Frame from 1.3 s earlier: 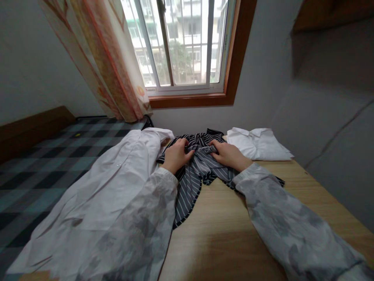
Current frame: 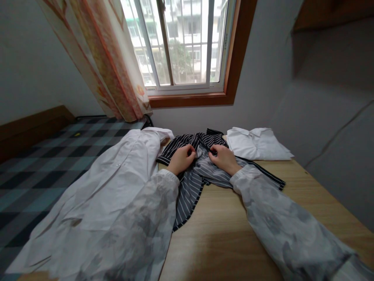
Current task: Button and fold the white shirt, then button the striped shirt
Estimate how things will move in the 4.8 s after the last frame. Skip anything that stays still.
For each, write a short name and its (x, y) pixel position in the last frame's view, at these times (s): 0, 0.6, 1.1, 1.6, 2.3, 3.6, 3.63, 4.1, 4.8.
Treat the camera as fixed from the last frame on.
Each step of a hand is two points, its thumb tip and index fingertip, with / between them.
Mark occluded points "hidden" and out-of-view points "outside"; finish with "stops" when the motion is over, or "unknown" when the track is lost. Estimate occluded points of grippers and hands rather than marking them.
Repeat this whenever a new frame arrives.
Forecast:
left hand: (195, 154)/(195, 156) (194, 155)/(192, 157) (202, 152)/(197, 154) (206, 154)/(202, 155) (206, 156)/(202, 158) (204, 153)/(204, 155) stops
right hand: (210, 153)/(210, 153) (206, 151)/(205, 150) (208, 149)/(206, 147) (208, 150)/(206, 148) (206, 155)/(203, 152) stops

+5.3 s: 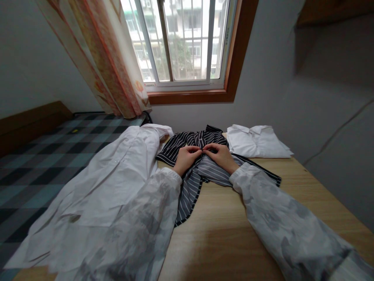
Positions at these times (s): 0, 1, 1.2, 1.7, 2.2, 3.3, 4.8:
left hand: (203, 151)/(202, 150) (202, 151)/(202, 149) (202, 151)/(202, 150) (200, 150)/(201, 149) (201, 151)/(202, 150) (201, 147)/(201, 152) (194, 166)/(188, 164)
right hand: (203, 151)/(202, 150) (204, 151)/(203, 152) (204, 151)/(203, 152) (203, 152)/(202, 152) (204, 151)/(203, 153) (204, 151)/(204, 154) (208, 159)/(213, 165)

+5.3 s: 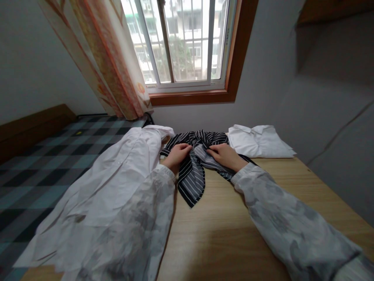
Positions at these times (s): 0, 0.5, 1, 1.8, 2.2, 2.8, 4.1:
left hand: (195, 147)/(192, 152) (200, 143)/(196, 149) (205, 150)/(202, 155) stops
right hand: (207, 150)/(209, 156) (204, 147)/(203, 147) (204, 152)/(202, 151) (204, 153)/(203, 152) stops

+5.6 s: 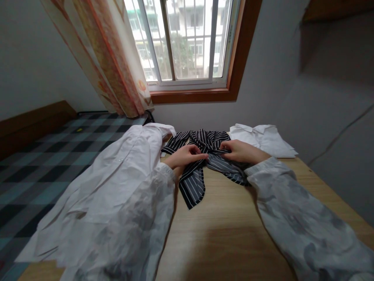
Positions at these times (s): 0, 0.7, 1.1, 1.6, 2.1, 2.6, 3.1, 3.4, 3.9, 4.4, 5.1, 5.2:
left hand: (206, 157)/(200, 157) (200, 150)/(200, 150) (203, 156)/(205, 156) (208, 167)/(209, 166) (207, 160)/(210, 160) (205, 153)/(208, 154) (208, 154)/(210, 155) (207, 152)/(209, 152) (207, 151)/(208, 152) (207, 152)/(207, 152) (206, 152)/(206, 151) (205, 150)/(205, 149)
right hand: (224, 156)/(222, 155) (224, 144)/(226, 146) (213, 152)/(213, 151) (218, 154)/(217, 152) (215, 156)/(211, 155) (212, 149)/(209, 147) (211, 150)/(207, 148) (211, 153)/(207, 152) (210, 152)/(207, 150) (209, 156)/(207, 152) (209, 153)/(208, 150) (208, 151)/(208, 150)

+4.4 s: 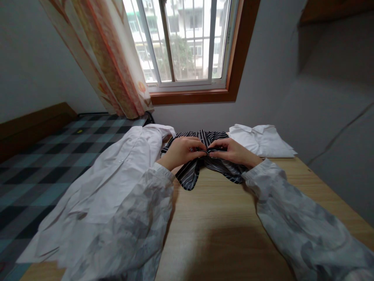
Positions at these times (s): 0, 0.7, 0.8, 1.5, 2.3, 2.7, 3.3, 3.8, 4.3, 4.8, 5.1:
left hand: (207, 153)/(206, 153) (205, 152)/(205, 152) (204, 151)/(204, 150) (207, 150)/(206, 151) (211, 149)/(206, 153) (206, 155)/(200, 160) (182, 152)/(174, 146) (195, 161)/(187, 158) (194, 172)/(192, 168) (197, 146)/(196, 147) (197, 140)/(197, 141)
right hand: (208, 156)/(206, 153) (208, 154)/(207, 151) (207, 152)/(207, 150) (210, 154)/(208, 152) (210, 156)/(209, 156) (213, 147)/(219, 156) (221, 151)/(226, 149) (218, 150)/(223, 149) (217, 186)/(222, 179) (212, 148)/(209, 145) (214, 138)/(215, 138)

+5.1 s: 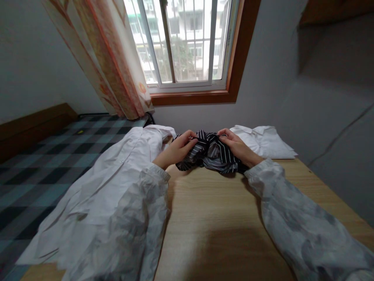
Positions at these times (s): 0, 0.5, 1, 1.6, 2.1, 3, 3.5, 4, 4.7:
left hand: (198, 141)/(197, 142) (201, 150)/(198, 149) (204, 151)/(204, 149) (209, 157)/(209, 154) (207, 155)/(208, 152) (204, 154)/(207, 155) (210, 147)/(204, 155) (211, 146)/(205, 152) (212, 149)/(207, 143)
right hand: (215, 139)/(216, 138) (216, 147)/(212, 147) (212, 145)/(210, 145) (208, 149)/(211, 150) (210, 152)/(208, 152) (207, 151)/(204, 153) (208, 148)/(206, 147) (210, 146)/(209, 145) (213, 143)/(210, 141)

